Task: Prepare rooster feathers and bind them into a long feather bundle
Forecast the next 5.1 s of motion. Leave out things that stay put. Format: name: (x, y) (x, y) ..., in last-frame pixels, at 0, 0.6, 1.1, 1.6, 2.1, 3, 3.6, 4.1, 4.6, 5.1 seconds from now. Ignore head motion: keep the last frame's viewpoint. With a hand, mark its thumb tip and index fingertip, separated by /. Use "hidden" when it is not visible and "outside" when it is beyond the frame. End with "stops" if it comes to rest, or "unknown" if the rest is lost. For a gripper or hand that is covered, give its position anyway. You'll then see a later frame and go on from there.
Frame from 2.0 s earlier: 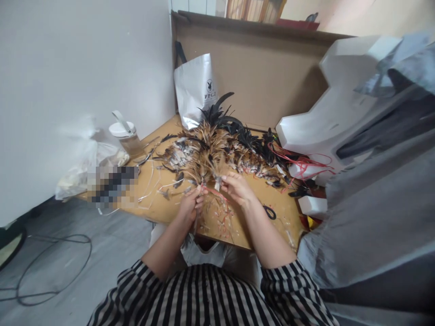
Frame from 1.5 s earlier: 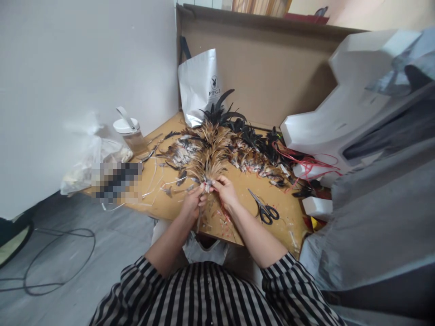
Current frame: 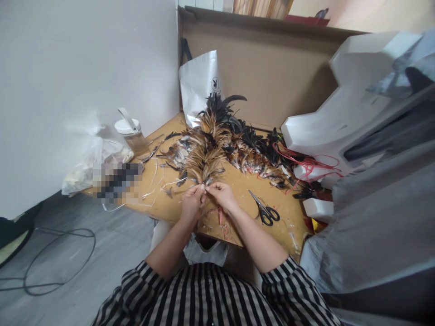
long brown and black feather bundle: (209, 143) (226, 130) (228, 121) (226, 130) (231, 127) (218, 134) (216, 136) (216, 137) (218, 136) (223, 138)
small brown feather tuft: hidden hidden hidden hidden hidden hidden (242, 161) (238, 163) (219, 174) (217, 175)
left hand: (205, 185)/(206, 192) (207, 189)/(207, 180) (214, 189)/(214, 181) (209, 186)/(210, 194) (209, 185)/(209, 191) (210, 183)/(208, 185) (211, 183)/(210, 186) (212, 183)/(211, 185) (213, 182)/(213, 184) (215, 184)/(215, 185)
right hand: (206, 187)/(209, 192) (206, 185)/(204, 188) (213, 184)/(215, 187) (211, 187)/(211, 190) (210, 188)/(210, 192) (262, 175)/(262, 179) (243, 169)/(244, 171) (240, 170)/(242, 171) (217, 182)/(222, 185) (215, 182)/(218, 187)

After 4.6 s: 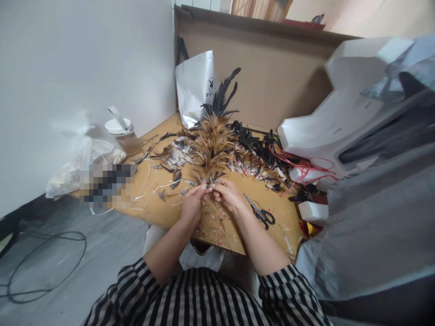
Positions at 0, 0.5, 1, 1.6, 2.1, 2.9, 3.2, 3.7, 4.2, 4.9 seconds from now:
long brown and black feather bundle: (213, 138) (218, 139) (219, 140) (221, 140) (221, 139) (218, 134) (226, 136) (224, 141) (251, 156) (245, 127)
left hand: (207, 185)/(208, 187) (209, 187)/(210, 187) (208, 189)/(210, 187) (207, 188)/(210, 187) (212, 190)/(215, 185) (203, 187)/(205, 181) (202, 187)/(205, 181) (198, 187)/(201, 182) (206, 196)/(208, 200) (215, 198)/(222, 202)
right hand: (211, 185)/(216, 188) (209, 185)/(213, 190) (209, 184)/(212, 188) (209, 185)/(215, 189) (208, 186)/(214, 189) (205, 187)/(206, 190) (205, 187)/(205, 191) (203, 191)/(205, 197) (201, 191)/(200, 195) (210, 196)/(214, 199)

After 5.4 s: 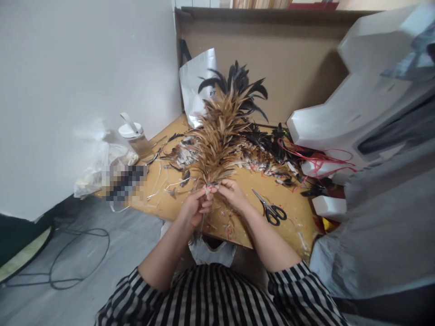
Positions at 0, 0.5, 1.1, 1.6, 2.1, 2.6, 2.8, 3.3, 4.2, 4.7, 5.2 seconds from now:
long brown and black feather bundle: (223, 125) (220, 138) (220, 141) (217, 140) (217, 140) (217, 139) (217, 139) (218, 139) (221, 143) (217, 140) (222, 132)
small brown feather tuft: hidden hidden hidden (254, 161) (258, 161) (232, 172) (221, 177) (214, 177) hidden hidden hidden
left hand: (209, 188)/(215, 191) (208, 188)/(207, 198) (213, 186)/(210, 190) (211, 185)/(209, 189) unknown
right hand: (216, 187)/(215, 191) (211, 190)/(213, 193) (236, 180)/(235, 185) (258, 163)/(260, 166) (262, 163)/(262, 163) (231, 175)/(235, 178) (217, 183)/(224, 187) (212, 185)/(216, 188) (212, 185)/(218, 189) (213, 187)/(213, 191) (212, 188)/(213, 194)

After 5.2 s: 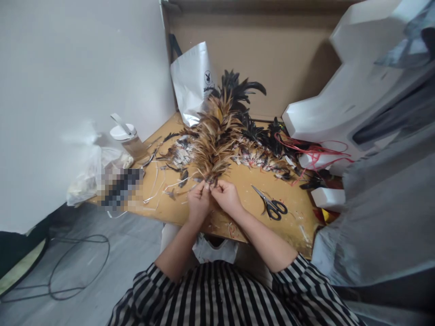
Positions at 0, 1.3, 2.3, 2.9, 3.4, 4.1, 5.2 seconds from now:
long brown and black feather bundle: (219, 129) (239, 125) (217, 130) (215, 132) (213, 134) (215, 132) (216, 136)
small dark and brown feather tuft: hidden hidden hidden (269, 163) (268, 163) (224, 175) (215, 178)
right hand: (211, 187)/(213, 193) (211, 180)/(212, 185) (214, 180)/(214, 189) (269, 165)/(267, 168) (271, 165)/(271, 169) (224, 182)/(228, 185) (216, 185)/(217, 190)

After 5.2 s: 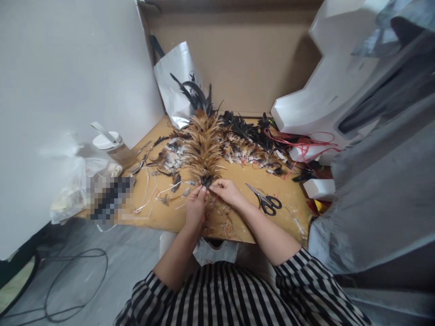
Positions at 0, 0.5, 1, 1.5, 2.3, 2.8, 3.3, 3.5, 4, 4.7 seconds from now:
long brown and black feather bundle: (205, 137) (214, 124) (232, 120) (210, 130) (215, 130) (207, 135) (207, 136) (209, 136) (216, 133) (220, 135)
small brown feather tuft: hidden hidden hidden hidden hidden (266, 160) (265, 158) (265, 156) (217, 171) (213, 178)
right hand: (208, 187)/(211, 192) (206, 191)/(203, 193) (208, 185)/(211, 191) (209, 187)/(213, 191) (209, 187)/(210, 191) (264, 161)/(267, 166) unknown

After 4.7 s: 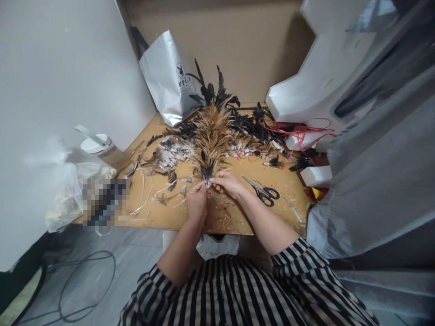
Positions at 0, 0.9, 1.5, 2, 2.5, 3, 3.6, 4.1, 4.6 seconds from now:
long brown and black feather bundle: (212, 129) (209, 130) (204, 128) (215, 124) (229, 119) (213, 124) (213, 127) (199, 128) (210, 118)
left hand: (209, 182)/(210, 181) (208, 183)/(209, 184) (204, 185)/(204, 185) (203, 184)/(204, 180) (206, 185)/(208, 179) (204, 184)/(205, 183) (204, 190)/(208, 193) (200, 185)/(203, 194) (203, 184)/(205, 191)
right hand: (209, 179)/(216, 183) (213, 177)/(214, 177) (207, 188)/(206, 187) (205, 184)/(207, 188) (204, 179)/(207, 183) (204, 181)/(207, 183) (205, 188)/(204, 191) (200, 185)/(203, 190) (203, 185)/(203, 187)

